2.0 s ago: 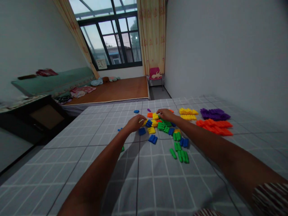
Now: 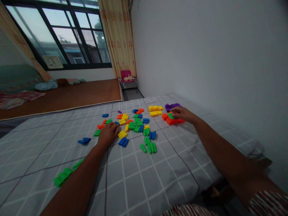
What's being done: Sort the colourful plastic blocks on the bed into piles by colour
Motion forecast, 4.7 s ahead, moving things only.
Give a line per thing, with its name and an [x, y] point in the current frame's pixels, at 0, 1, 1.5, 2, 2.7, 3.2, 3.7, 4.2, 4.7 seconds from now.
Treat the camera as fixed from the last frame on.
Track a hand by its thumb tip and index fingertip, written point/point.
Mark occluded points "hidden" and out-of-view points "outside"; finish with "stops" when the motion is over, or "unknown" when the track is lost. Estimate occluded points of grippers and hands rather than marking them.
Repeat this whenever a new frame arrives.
green plastic block: [171, 116] [156, 132] [138, 145] [138, 145] [138, 145] [138, 145] hidden hidden hidden
green plastic block: [146, 132] [146, 132] [145, 134] [168, 134] stops
green plastic block: hidden hidden hidden [133, 127] [139, 125] [154, 120] [177, 132] [176, 134] hidden
left hand: [118, 129]/[119, 128] [119, 129]/[120, 128] [119, 130]/[120, 128] [119, 129]/[120, 128] [117, 129]/[119, 127] [117, 128]/[119, 127] [151, 144]/[153, 142] [145, 153]/[150, 147] [142, 155]/[149, 149]
right hand: [173, 115]/[172, 113] [157, 137]/[153, 131] [149, 132]/[144, 130] [169, 131]/[169, 129] [140, 130]/[138, 124] [155, 125]/[150, 118] [178, 132]/[172, 128] [180, 137]/[171, 129] [152, 134]/[148, 129]

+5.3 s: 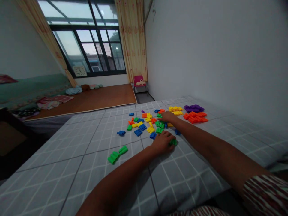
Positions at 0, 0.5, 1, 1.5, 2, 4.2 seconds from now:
green plastic block: [159, 116] [193, 115] [207, 127] [212, 129] stops
left hand: [173, 147]/[176, 140] [172, 145]/[174, 140] [172, 144]/[174, 139] [169, 144]/[172, 140] [152, 147]/[156, 146] [156, 138]/[158, 135]
right hand: [159, 120]/[162, 118] [192, 119]/[186, 114] [205, 131]/[196, 126] [189, 124]/[185, 122] [158, 133]/[158, 129] unknown

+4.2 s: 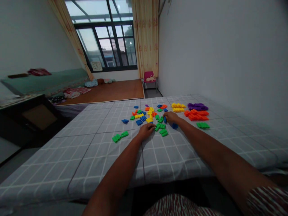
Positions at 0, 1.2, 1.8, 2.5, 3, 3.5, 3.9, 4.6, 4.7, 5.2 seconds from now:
green plastic block: hidden [159, 121] [162, 120] [178, 110] [200, 121] [202, 124] [203, 123] hidden hidden hidden
left hand: [153, 128]/[155, 126] [145, 123]/[148, 122] [158, 129]/[158, 125] [155, 126]/[156, 124] stops

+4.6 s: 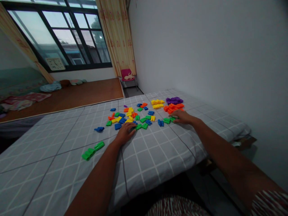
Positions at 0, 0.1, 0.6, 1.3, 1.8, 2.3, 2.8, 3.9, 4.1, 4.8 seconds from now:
green plastic block: hidden hidden [145, 127] [145, 127] [140, 129] [165, 121] [189, 114] [176, 125] stops
left hand: [136, 130]/[137, 126] [136, 130]/[138, 126] [135, 131]/[137, 127] [128, 127]/[131, 126] [137, 132]/[137, 130] [136, 131]/[136, 129] [136, 131]/[137, 129] [136, 131]/[137, 128] [134, 131]/[135, 128] [134, 130]/[135, 127]

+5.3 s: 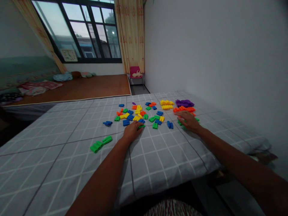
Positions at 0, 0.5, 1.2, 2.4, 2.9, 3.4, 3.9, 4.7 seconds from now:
green plastic block: [157, 118] [154, 118] [185, 117] hidden hidden hidden hidden hidden
wide green plastic block: [96, 146] [96, 146] [96, 146] [109, 138] [150, 122] [158, 122] [192, 111] [192, 120]
narrow green plastic block: [107, 140] [107, 140] [107, 140] [116, 135] [152, 122] hidden hidden hidden
left hand: [142, 128]/[143, 125] [143, 130]/[142, 125] [143, 129]/[142, 125] [112, 143]/[113, 135] [150, 127]/[150, 119] [154, 128]/[156, 120] [154, 127]/[157, 126] [145, 122]/[149, 120]
right hand: [177, 119]/[173, 115] [154, 119]/[152, 117] [183, 117]/[183, 116] [157, 129]/[154, 129] [160, 122]/[157, 118] [160, 125]/[156, 121] [190, 114]/[189, 110] [192, 114]/[187, 113]

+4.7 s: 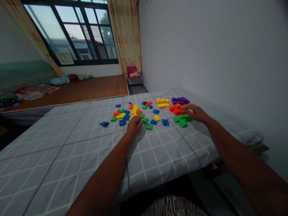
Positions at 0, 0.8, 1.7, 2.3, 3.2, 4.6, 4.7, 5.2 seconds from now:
green plastic block: [145, 120] [145, 120] [192, 125] [191, 125] stops
left hand: [141, 121]/[145, 119] [134, 121]/[139, 117] [136, 122]/[140, 121] [137, 122]/[141, 121] [136, 121]/[139, 119] stops
right hand: [187, 111]/[181, 111] [163, 118]/[161, 117] [195, 128]/[191, 124] [175, 117]/[172, 115] [144, 118]/[139, 117] [161, 125]/[159, 124] [152, 129]/[149, 126] [150, 132]/[147, 128]

